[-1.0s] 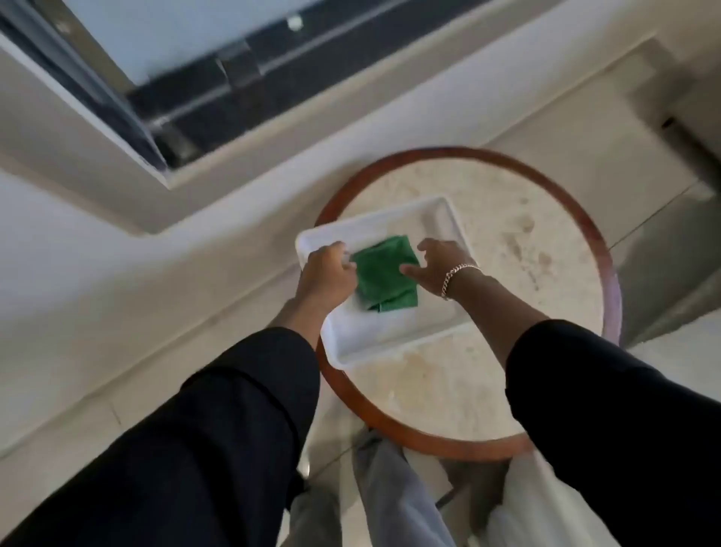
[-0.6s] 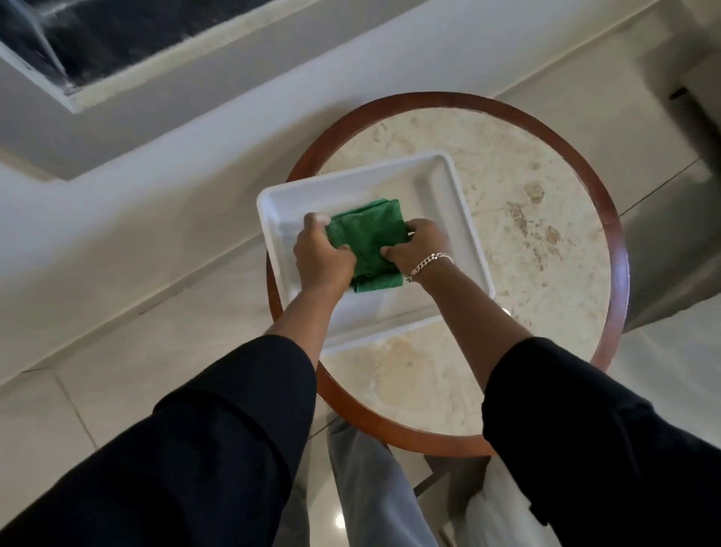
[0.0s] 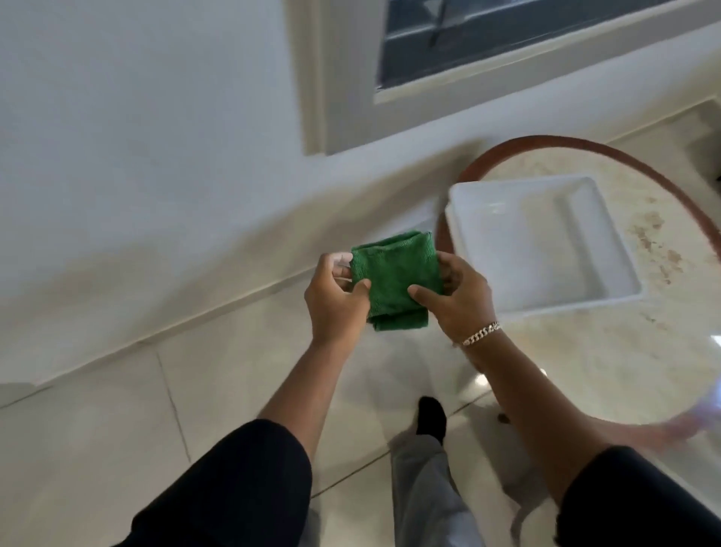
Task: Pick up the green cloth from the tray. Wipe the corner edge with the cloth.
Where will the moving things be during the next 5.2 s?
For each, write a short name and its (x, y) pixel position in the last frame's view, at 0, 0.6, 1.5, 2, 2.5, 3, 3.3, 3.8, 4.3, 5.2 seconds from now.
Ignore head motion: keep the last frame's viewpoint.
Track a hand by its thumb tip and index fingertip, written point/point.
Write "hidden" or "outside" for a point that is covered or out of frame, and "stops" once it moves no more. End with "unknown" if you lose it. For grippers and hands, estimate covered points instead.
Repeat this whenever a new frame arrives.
green folded cloth: (395, 279) (271, 341) (298, 299) (303, 296) (279, 306) (252, 318) (288, 303) (280, 303) (245, 319) (275, 305)
left hand: (365, 279)/(354, 258) (256, 354)/(251, 343) (244, 341)/(227, 325) (228, 353)/(211, 336) stops
right hand: (407, 292)/(427, 257) (281, 341)/(283, 319) (291, 301)/(306, 287) (293, 295)/(309, 284) (271, 305)/(283, 294) (242, 319)/(250, 309) (277, 297)/(287, 296) (271, 299)/(281, 295) (235, 315)/(242, 312) (266, 298)/(272, 299)

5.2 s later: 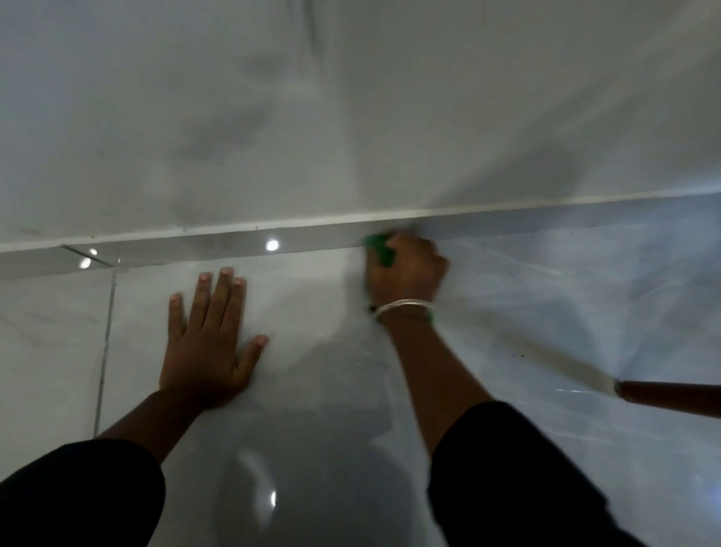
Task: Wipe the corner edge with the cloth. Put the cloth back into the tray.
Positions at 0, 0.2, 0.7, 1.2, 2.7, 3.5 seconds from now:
green folded cloth: (392, 268) (457, 271) (313, 284) (334, 287) (328, 286) outside
left hand: (261, 339)/(238, 284) (260, 338)/(236, 284) (260, 337)/(219, 285) (254, 342)/(211, 292) (254, 340)/(210, 288) unknown
right hand: (376, 246)/(389, 253) (446, 242)/(455, 242) (294, 277)/(299, 261) (313, 277)/(328, 256) (307, 278)/(320, 260) (194, 419)/(194, 362)

